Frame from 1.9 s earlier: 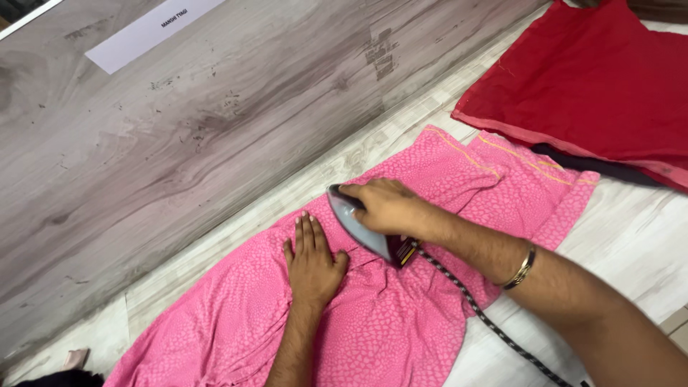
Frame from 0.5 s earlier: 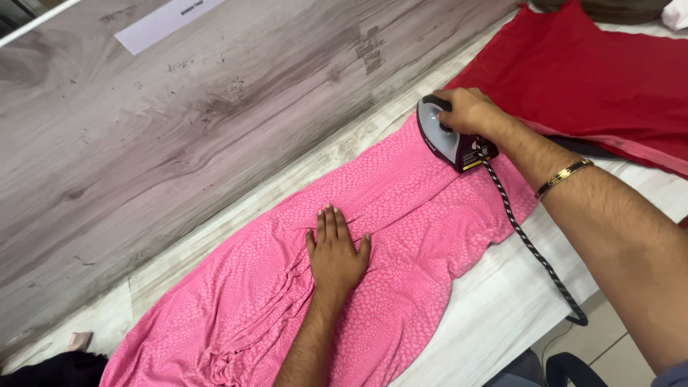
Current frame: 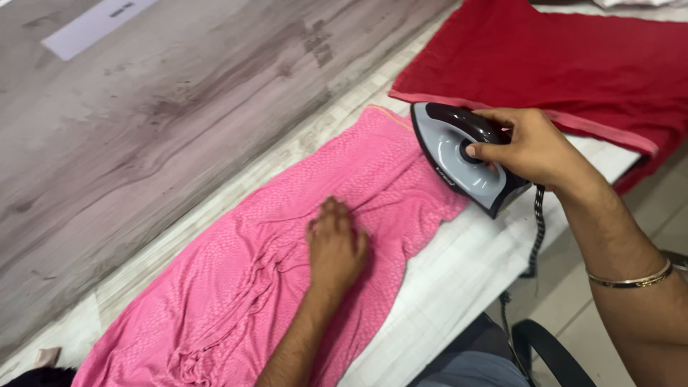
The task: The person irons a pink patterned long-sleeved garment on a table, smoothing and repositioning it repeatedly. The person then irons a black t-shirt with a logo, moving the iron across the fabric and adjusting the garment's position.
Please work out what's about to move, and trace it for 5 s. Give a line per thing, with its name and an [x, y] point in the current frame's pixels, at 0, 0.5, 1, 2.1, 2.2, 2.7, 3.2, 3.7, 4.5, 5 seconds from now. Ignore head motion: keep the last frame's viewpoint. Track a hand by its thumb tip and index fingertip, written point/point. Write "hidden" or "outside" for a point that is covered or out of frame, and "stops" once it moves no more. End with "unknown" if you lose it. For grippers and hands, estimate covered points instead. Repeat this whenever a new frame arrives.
grey and black electric iron: [464, 157] [588, 139] [571, 143] hidden hidden hidden hidden hidden hidden [529, 169]
pink patterned pants: [285, 253] [285, 253] [285, 253] [300, 292] [297, 295] [283, 327] outside [262, 338] [286, 331] [282, 325]
left hand: [362, 230]/[338, 201] [420, 245]/[396, 207] [420, 243]/[394, 207] outside outside outside outside [8, 353]/outside [161, 359]/[119, 349] [344, 313]/[334, 297]
right hand: [472, 151]/[470, 116] [584, 185]/[588, 179] [557, 183]/[563, 165] [412, 228]/[408, 217] [409, 218]/[403, 208] [396, 201]/[390, 193] [432, 146]/[436, 139] [345, 94]/[359, 65] [401, 226]/[391, 211] [453, 203]/[449, 190]

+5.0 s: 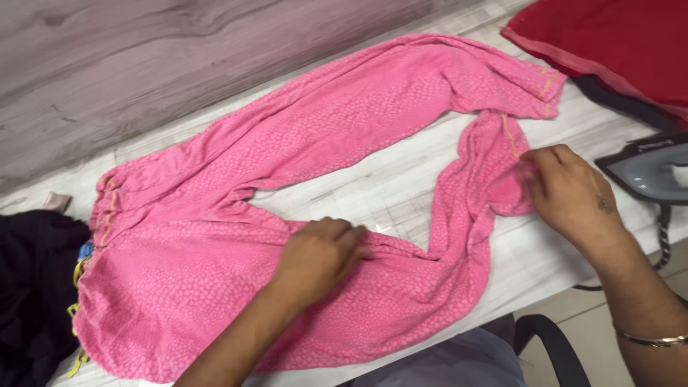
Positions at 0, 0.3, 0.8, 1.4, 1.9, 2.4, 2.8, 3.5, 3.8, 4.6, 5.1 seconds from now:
grey and black electric iron: [656, 170] [656, 170] [656, 170] [656, 170] [656, 170] [656, 170] [656, 170] outside outside [555, 193] [616, 177]
pink patterned pants: [296, 242] [305, 242] [341, 218] [357, 223] [343, 220] [348, 213] [386, 193] stops
left hand: [365, 252]/[358, 233] [377, 253]/[368, 243] [402, 223]/[388, 193] [391, 283]/[408, 257] [364, 292]/[343, 239] [341, 245]/[318, 199] [371, 254]/[343, 195] [533, 319]/[546, 265] [507, 242]/[492, 196] [457, 227]/[422, 169] [451, 225]/[417, 167]
right hand: [527, 176]/[530, 159] [565, 194]/[565, 177] [625, 220]/[612, 191] [517, 185]/[525, 162] [480, 166]/[502, 130] [499, 212]/[519, 160] [563, 235]/[580, 187] outside outside [528, 224]/[535, 178] [607, 200]/[620, 151]

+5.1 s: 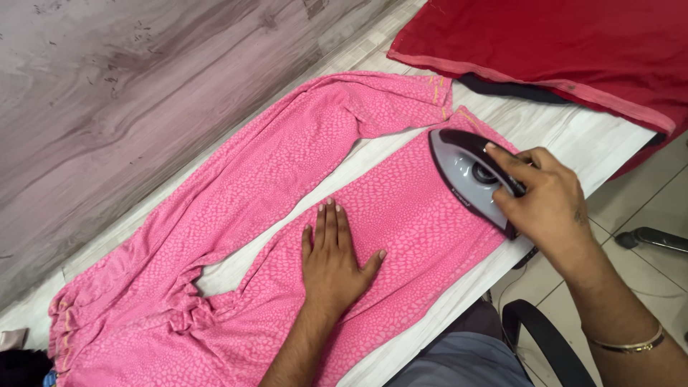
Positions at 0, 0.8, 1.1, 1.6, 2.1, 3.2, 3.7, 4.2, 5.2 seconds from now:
grey and black electric iron: [475, 181] [459, 181] [502, 144] [425, 255] [507, 199] [303, 338] [328, 278] [397, 238] [454, 191]
pink patterned pants: [285, 247] [285, 247] [285, 247] [285, 247] [285, 247] [282, 264] [284, 254] stops
left hand: [383, 250]/[336, 205] [383, 250]/[337, 204] [381, 251]/[335, 206] [345, 242]/[324, 207] [345, 240]/[320, 207] [373, 385]/[364, 365] [304, 318]/[296, 292] [317, 295]/[264, 263] [310, 297]/[254, 266]
right hand: [497, 192]/[490, 149] [475, 197]/[462, 157] [518, 152]/[518, 108] [443, 272]/[421, 236] [522, 204]/[524, 155] [363, 321]/[322, 303] [371, 269]/[345, 237] [436, 236]/[424, 196] [470, 197]/[470, 153]

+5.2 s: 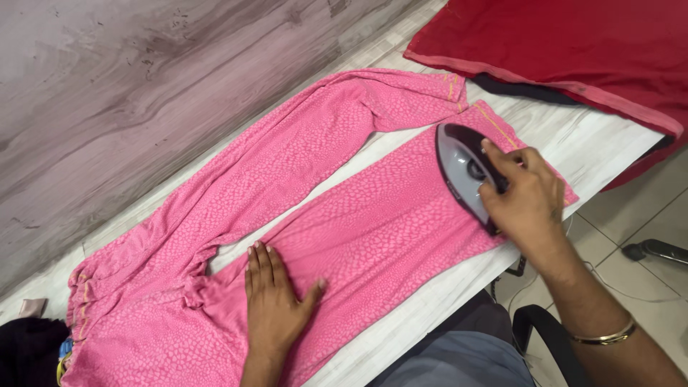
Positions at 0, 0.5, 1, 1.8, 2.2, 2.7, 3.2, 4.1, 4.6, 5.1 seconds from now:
grey and black electric iron: [471, 174] [354, 244] [378, 251] [229, 339] [178, 345] [151, 364] outside outside [247, 321] [239, 323]
left hand: [322, 277]/[269, 244] [362, 238]/[336, 217] [401, 235]/[362, 211] [229, 323]/[208, 295] [175, 330]/[153, 304] [146, 345]/[122, 323] [61, 384]/[42, 362] [142, 379]/[118, 353] [224, 320]/[209, 300] [168, 382]/outside
right hand: [485, 186]/[486, 142] [366, 314]/[358, 264] [428, 226]/[420, 223] [405, 237]/[396, 199] [377, 215]/[388, 186] [260, 297]/[241, 263] [270, 290]/[252, 257] [280, 287]/[262, 254] [248, 297]/[237, 257] [258, 340]/[223, 290]

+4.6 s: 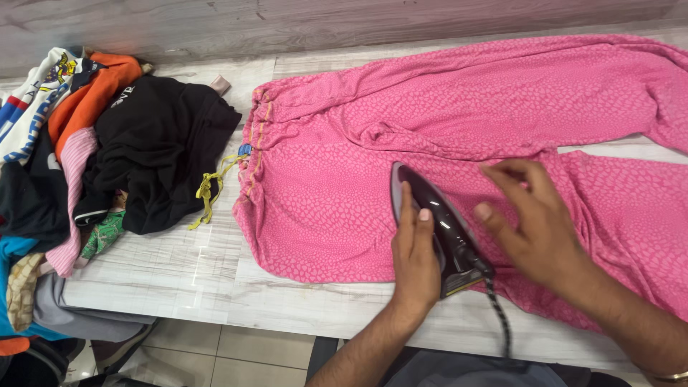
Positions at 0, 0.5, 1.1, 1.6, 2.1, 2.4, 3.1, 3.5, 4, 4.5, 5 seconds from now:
grey and black electric iron: [439, 231] [442, 230] [306, 131] [313, 132] [415, 132] [419, 170] [414, 131] [416, 124] [357, 105] [532, 100] [551, 144]
pink patterned pants: [462, 172] [462, 172] [462, 172] [462, 172] [462, 172] [462, 172] [475, 181] [478, 178] [466, 185] [466, 185] [483, 209]
left hand: [423, 216]/[404, 186] [327, 229]/[289, 206] [277, 161]/[261, 130] [269, 134]/[250, 106] [275, 139]/[242, 106] [372, 158]/[335, 120] [314, 102]/[311, 87] [330, 106]/[297, 63] [325, 133]/[297, 70] [323, 138]/[301, 77] [403, 202]/[376, 144]
right hand: [476, 214]/[486, 168] [460, 259]/[438, 188] [306, 134]/[297, 94] [315, 127]/[316, 83] [412, 126]/[420, 84] [426, 171]/[422, 123] [413, 124]/[407, 83] [415, 123]/[403, 82] [354, 107]/[351, 69] [535, 90]/[549, 56] [553, 136]/[572, 89]

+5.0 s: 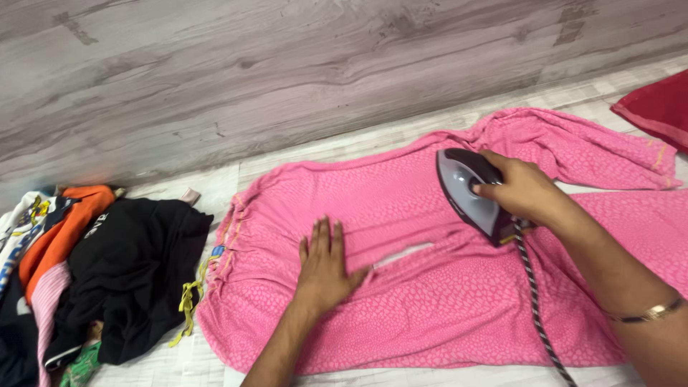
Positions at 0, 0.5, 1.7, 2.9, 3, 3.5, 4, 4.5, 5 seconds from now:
grey and black electric iron: [475, 196] [393, 212] [486, 168] [480, 174] [482, 169] [445, 185] [492, 166] outside outside
pink patterned pants: [441, 258] [431, 265] [463, 249] [463, 249] [463, 249] [463, 249] [463, 249] [500, 228] [509, 222]
left hand: [368, 264]/[337, 217] [280, 190]/[272, 181] [318, 214]/[280, 179] [389, 218]/[355, 188] [389, 218]/[355, 187] [382, 221]/[345, 190] [377, 227]/[341, 193] [526, 156]/[534, 142] [631, 141]/[630, 132]
right hand: [474, 190]/[479, 152] [393, 210]/[388, 171] [482, 161]/[490, 122] [489, 178]/[491, 140] [488, 172]/[493, 136] [452, 188]/[452, 153] [518, 160]/[519, 127] outside outside

